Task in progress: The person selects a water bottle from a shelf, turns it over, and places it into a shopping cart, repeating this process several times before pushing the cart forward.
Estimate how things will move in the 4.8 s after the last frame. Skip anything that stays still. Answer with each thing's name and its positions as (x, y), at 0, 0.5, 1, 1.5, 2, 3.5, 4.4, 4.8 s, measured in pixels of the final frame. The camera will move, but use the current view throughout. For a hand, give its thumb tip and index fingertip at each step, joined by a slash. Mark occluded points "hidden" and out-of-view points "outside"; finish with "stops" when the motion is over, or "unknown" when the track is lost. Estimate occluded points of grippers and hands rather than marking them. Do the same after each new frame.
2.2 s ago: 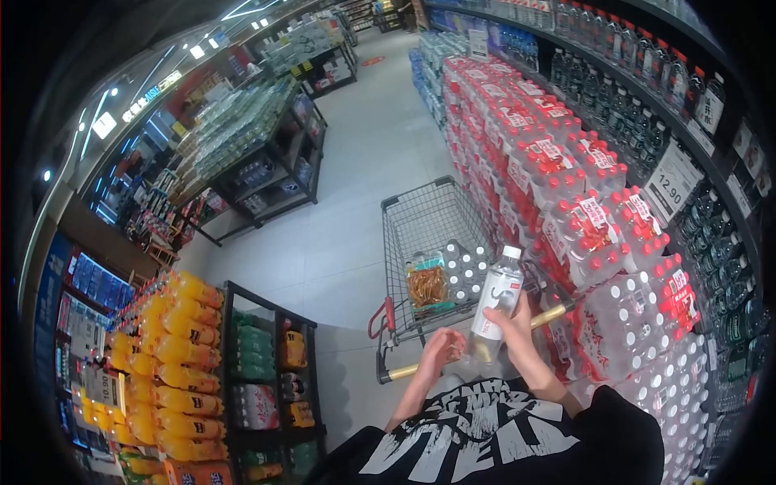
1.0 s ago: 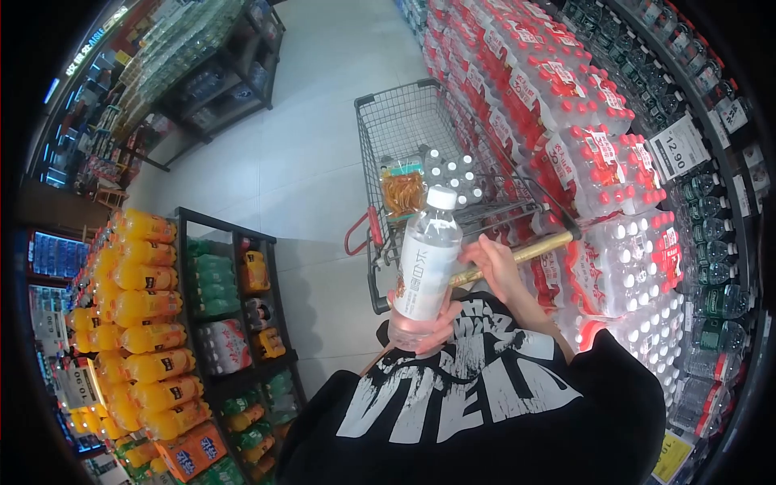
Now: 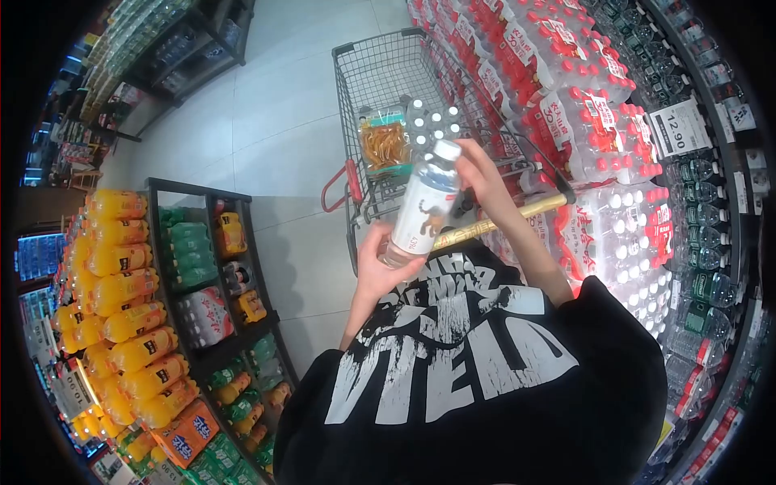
clear water bottle with white animal label: (424, 204) (453, 174) (456, 62) (440, 89) (436, 107) stops
left hand: (422, 259)/(400, 229) (438, 206)/(417, 172) (410, 162)/(401, 153) (398, 159)/(396, 163) (394, 160)/(391, 164) (401, 153)/(399, 157) (485, 168)/(480, 170) (615, 171)/(619, 166)
right hand: (455, 157)/(446, 148) (481, 135)/(475, 125) (473, 45)/(478, 43) (441, 81)/(442, 76) (441, 98)/(437, 95) (479, 50)/(477, 56) (597, 251)/(595, 247) (642, 282)/(636, 274)

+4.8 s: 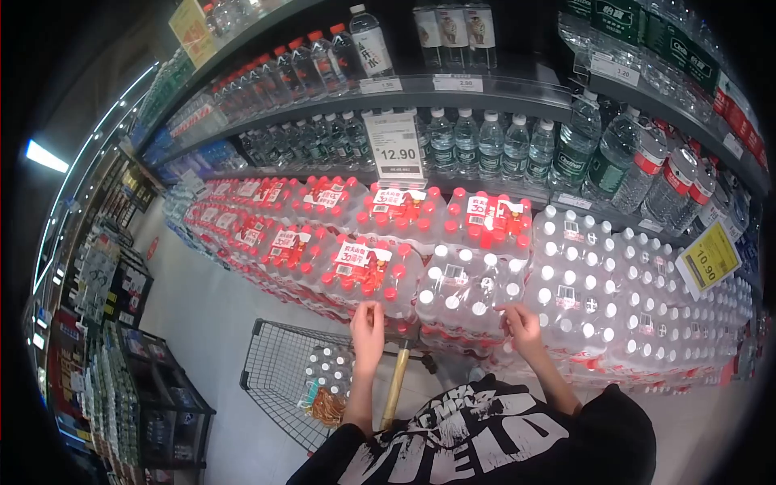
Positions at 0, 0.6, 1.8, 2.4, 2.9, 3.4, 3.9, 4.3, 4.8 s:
clear water bottle with white tiger label: (481, 33) (487, 20) (493, 35) (525, 203) (432, 355) (372, 401) (326, 459) outside (339, 470)
left hand: (379, 310)/(377, 301) (505, 44)/(495, 21) (493, 12)/(496, 3) (521, 141)/(513, 90) (412, 322)/(390, 303) (348, 420)/(351, 405) (331, 467)/(334, 451) outside/(347, 475) (365, 481)/(341, 470)
right hand: (506, 310)/(497, 312) (498, 294)/(501, 295) (501, 294)/(503, 296) (549, 272)/(531, 266) (430, 370)/(434, 337) (369, 404)/(367, 387) (335, 451)/(334, 439) (333, 460)/(330, 452) (320, 447)/(329, 443)

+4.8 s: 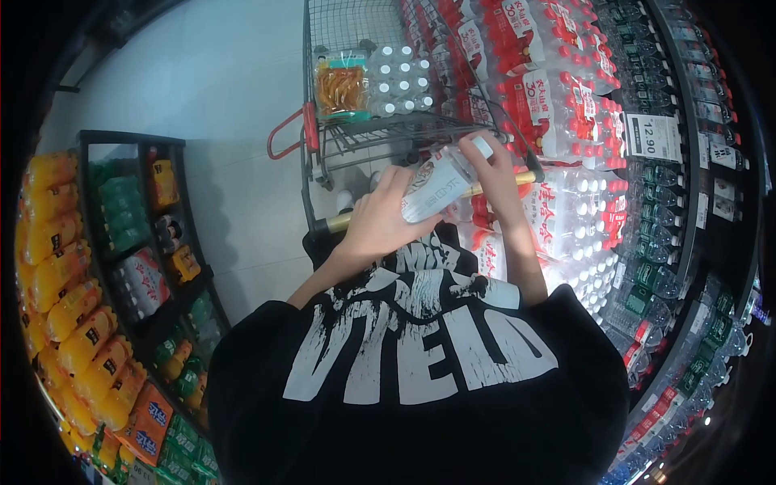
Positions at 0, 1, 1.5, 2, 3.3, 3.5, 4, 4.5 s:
clear water bottle with white tiger label: (436, 186) (439, 11) (413, 40) (412, 44) (416, 49) stops
wire shopping cart with gold handle: (378, 91) (386, 85) (387, 88) (383, 88) (386, 90) (386, 84) (391, 82) (391, 81)
left hand: (434, 225)/(415, 180) (362, 146)/(345, 127) (360, 146)/(349, 127) (359, 152)/(345, 132) (359, 150)/(347, 131) (369, 147)/(356, 130) (402, 153)/(402, 136) (496, 200)/(513, 213)
right hand: (461, 144)/(461, 149) (438, 16)/(443, 7) (421, 40)/(411, 38) (421, 47)/(412, 47) (425, 36)/(417, 30) (465, 5)/(468, 10) (506, 153)/(509, 132) (523, 257)/(543, 218)

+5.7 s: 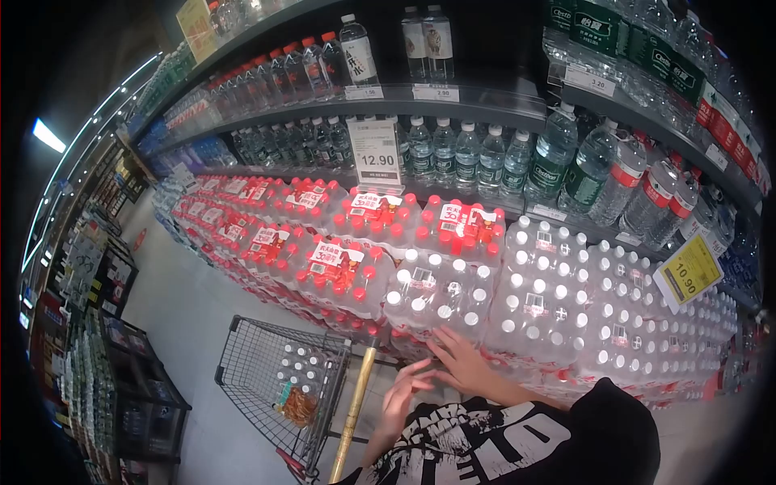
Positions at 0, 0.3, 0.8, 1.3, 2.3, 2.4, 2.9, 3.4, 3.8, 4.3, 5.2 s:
wire shopping cart with gold handle: (289, 390) (289, 390) (286, 389) (278, 384) (221, 359) (215, 358) (197, 348) (188, 331) (181, 318) (171, 304) (167, 283)
left hand: (403, 383)/(423, 366) (356, 430)/(340, 421) (330, 453)/(336, 466) (291, 441)/(302, 451) (208, 402)/(216, 412) (197, 396)/(205, 406) (172, 375)/(179, 383) (162, 349)/(166, 359) (156, 332)/(161, 340) (150, 312)/(153, 319) (146, 285)/(148, 291)
right hand: (432, 378)/(425, 346) (373, 403)/(346, 382) (359, 407)/(360, 396) (329, 396)/(331, 385) (229, 369)/(236, 364) (224, 366)/(230, 361) (198, 351)/(203, 344) (185, 326)/(188, 321) (176, 309)/(178, 304) (163, 294)/(170, 292) (160, 270)/(161, 265)

